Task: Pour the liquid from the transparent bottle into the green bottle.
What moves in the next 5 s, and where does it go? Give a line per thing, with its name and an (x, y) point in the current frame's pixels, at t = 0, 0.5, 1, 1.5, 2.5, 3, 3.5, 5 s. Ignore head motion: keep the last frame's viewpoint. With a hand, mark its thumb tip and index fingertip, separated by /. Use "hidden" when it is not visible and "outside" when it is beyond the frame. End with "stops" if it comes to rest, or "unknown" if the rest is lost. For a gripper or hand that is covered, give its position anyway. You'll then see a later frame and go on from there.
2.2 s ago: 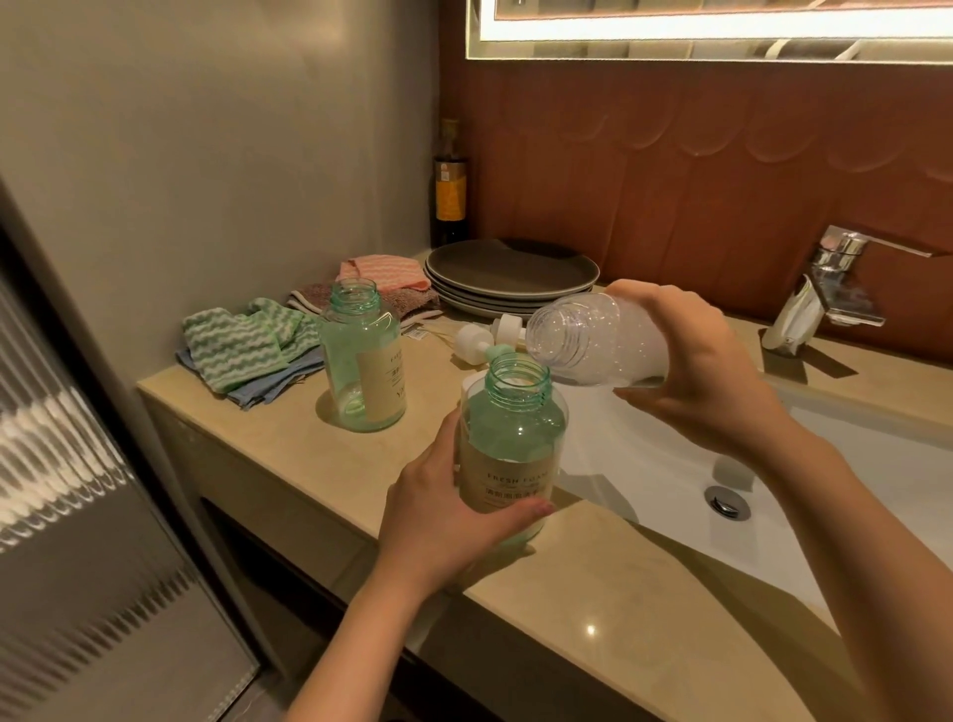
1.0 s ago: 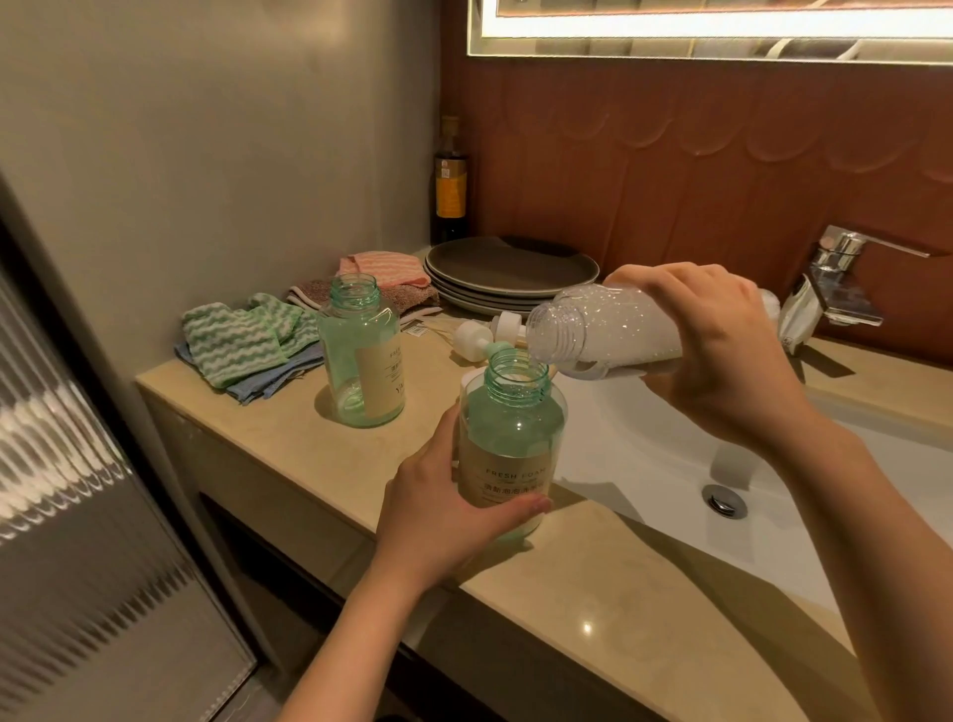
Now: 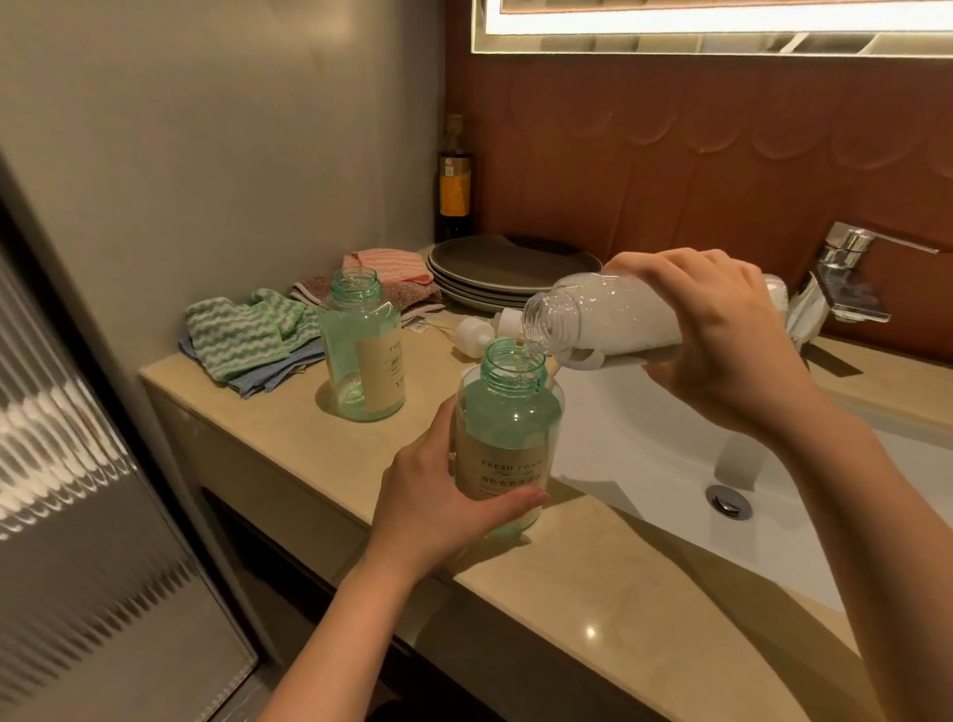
right hand: (629, 358)/(603, 272) (630, 355)/(603, 267) (628, 353)/(602, 265) (633, 351)/(604, 264) (641, 347)/(610, 261) stops

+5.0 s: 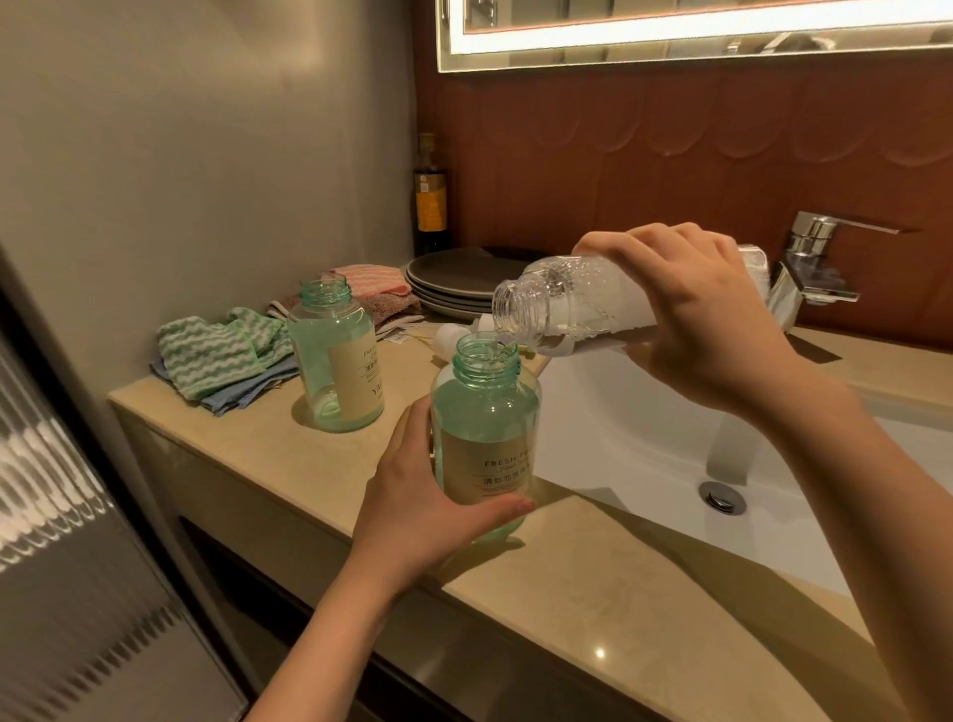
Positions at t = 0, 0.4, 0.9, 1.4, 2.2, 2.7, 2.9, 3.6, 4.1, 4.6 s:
left hand: (534, 508)/(466, 391) (516, 479)/(467, 396) (537, 501)/(459, 399) (517, 500)/(467, 394) (534, 516)/(470, 389) (545, 520)/(455, 356) (539, 511)/(450, 353) (522, 477)/(455, 357) (537, 504)/(455, 356) (534, 520)/(459, 354)

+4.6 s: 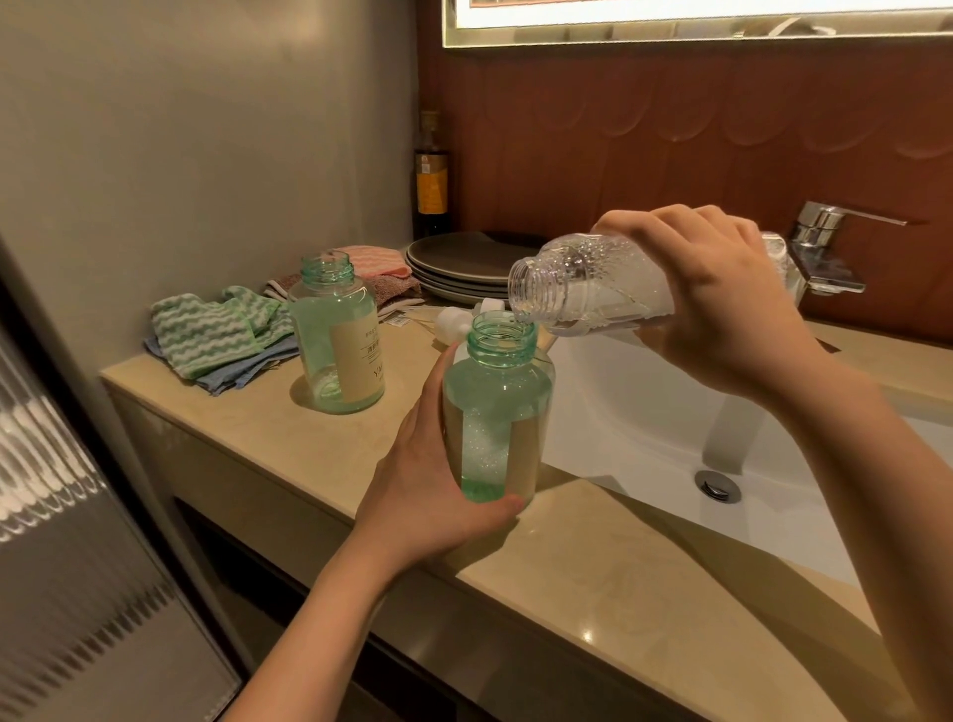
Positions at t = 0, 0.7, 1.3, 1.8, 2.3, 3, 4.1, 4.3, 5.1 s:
transparent bottle: (637, 278) (638, 277) (641, 275) (641, 276) (641, 275) (643, 275) (642, 275) (643, 275) (610, 293)
left hand: (539, 502)/(467, 334) (540, 500)/(466, 332) (532, 489)/(465, 332) (474, 406)/(466, 345) (475, 405)/(467, 347) (460, 405)/(460, 348) (461, 405)/(463, 344) (461, 404)/(462, 345) (518, 442)/(466, 346)
right hand: (624, 316)/(597, 225) (626, 316)/(597, 223) (623, 314)/(600, 222) (625, 314)/(598, 222) (623, 312)/(600, 222) (624, 310)/(600, 221) (628, 311)/(600, 221) (628, 311)/(601, 220) (626, 351)/(592, 240)

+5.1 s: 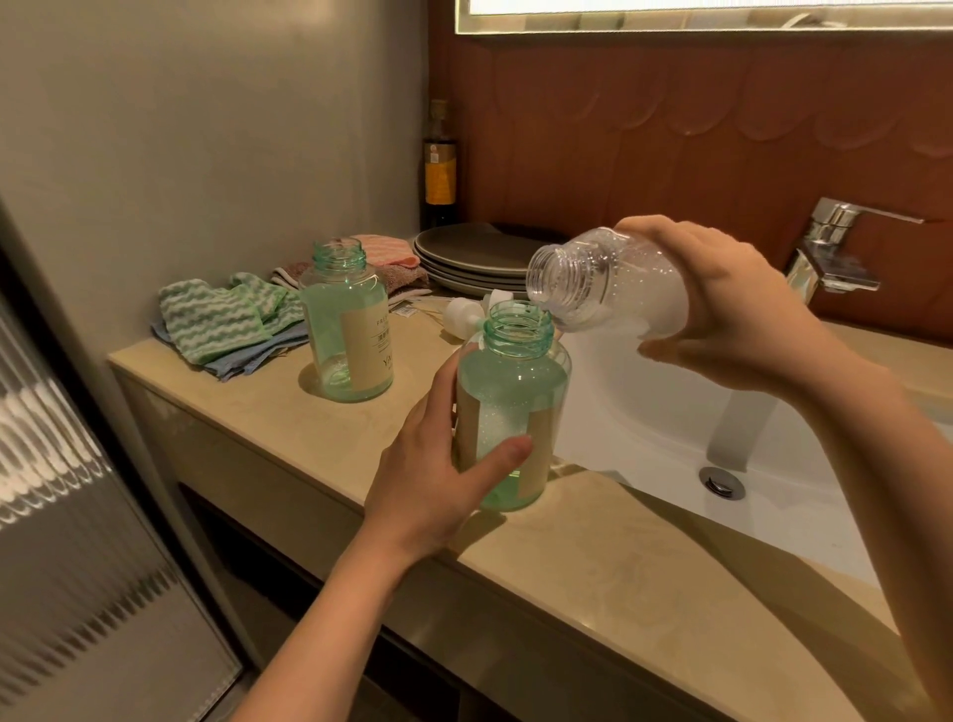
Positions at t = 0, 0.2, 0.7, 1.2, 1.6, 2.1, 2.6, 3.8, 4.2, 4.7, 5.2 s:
transparent bottle: (625, 286) (620, 294) (630, 310) (656, 292) (640, 296) (598, 363) (558, 371) (542, 368) (557, 371) (626, 324) (659, 299)
green bottle with beige label: (511, 408) (511, 409) (511, 408) (511, 412) (474, 393) (406, 376) (310, 358) (289, 342) stops
green bottle with beige label: (347, 323) (347, 323) (347, 323) (347, 323) (347, 323) (347, 323) (347, 323) (353, 312) (414, 336) (463, 406) (542, 431)
left hand: (534, 432)/(479, 336) (540, 444)/(478, 342) (539, 441)/(477, 342) (559, 475)/(482, 337) (528, 439)/(438, 335) (459, 402)/(351, 348) (362, 384)/(269, 338) (394, 276)/(351, 245) (466, 311)/(440, 235) (527, 391)/(469, 318) (604, 489)/(523, 382)
right hand: (639, 344)/(609, 231) (626, 368)/(601, 241) (636, 381)/(604, 258) (616, 358)/(634, 221) (583, 345)/(631, 218) (528, 396)/(600, 268) (492, 412)/(579, 284) (478, 411)/(566, 278) (489, 404)/(580, 285) (545, 365)/(666, 253) (620, 355)/(692, 250)

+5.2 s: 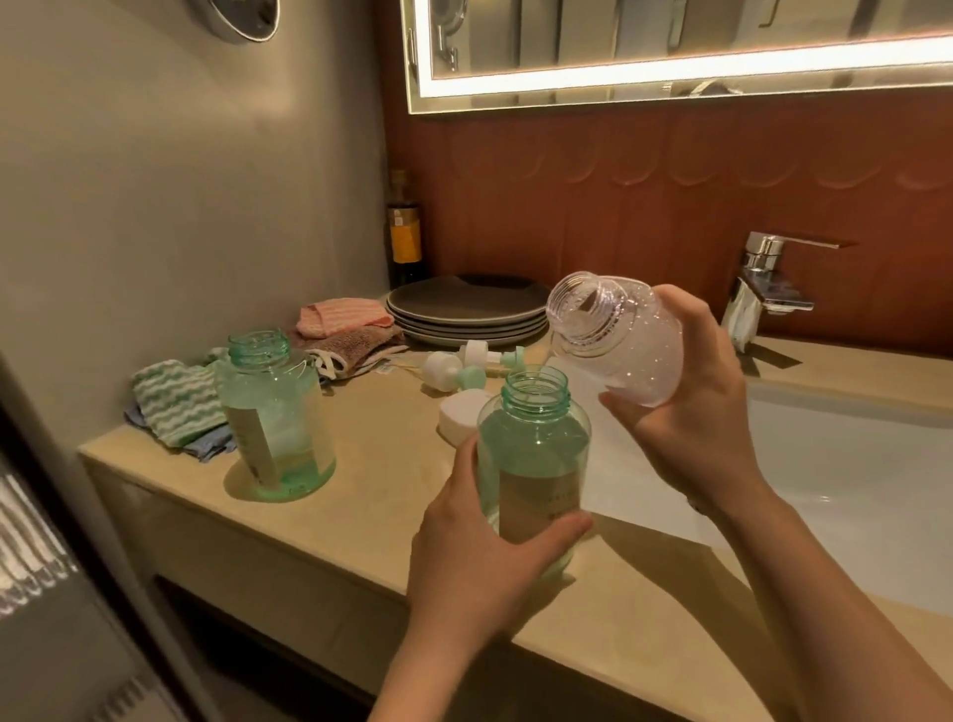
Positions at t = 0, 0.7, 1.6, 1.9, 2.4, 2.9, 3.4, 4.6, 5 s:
transparent bottle: (622, 339) (606, 326) (635, 326) (636, 323) stops
green bottle with beige label: (532, 476) (518, 467) stops
left hand: (598, 527)/(508, 429) (579, 505)/(465, 421) (577, 508)/(461, 423) (578, 511)/(465, 425) (582, 509)/(467, 425) (579, 514)/(464, 423) (578, 509)/(466, 423) (567, 534)/(466, 422) (569, 531)/(468, 426)
right hand: (595, 394)/(645, 295) (595, 352)/(618, 272) (626, 346)/(623, 270) (623, 341)/(619, 264) (635, 339)/(620, 262) stops

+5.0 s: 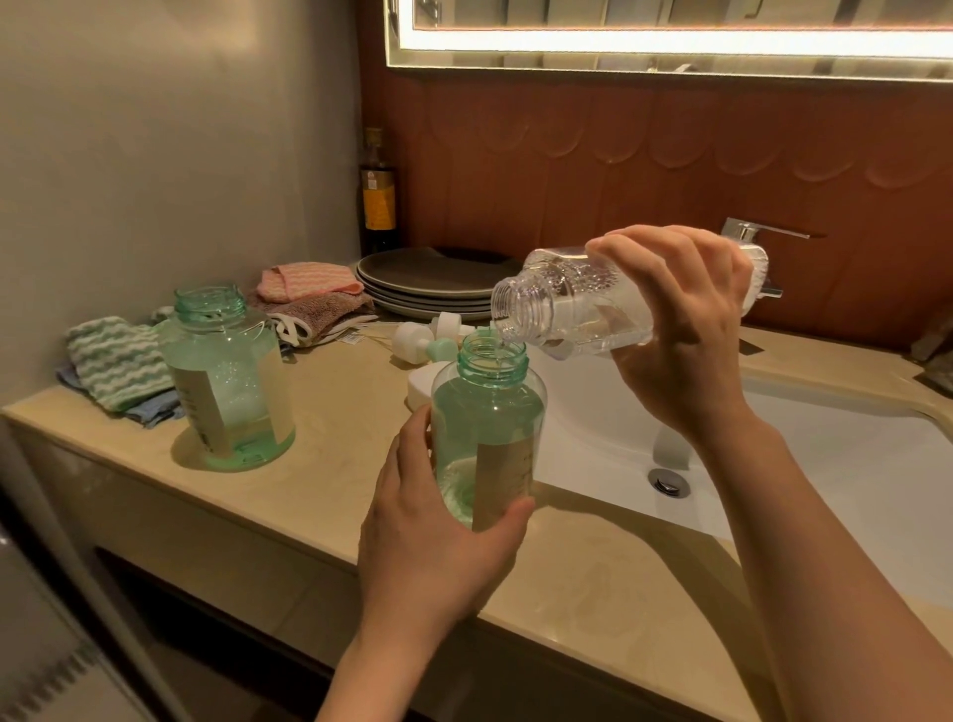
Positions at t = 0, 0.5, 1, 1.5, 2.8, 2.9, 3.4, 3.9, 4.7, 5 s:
left hand: (537, 506)/(439, 398) (546, 508)/(434, 396) (540, 493)/(440, 401) stops

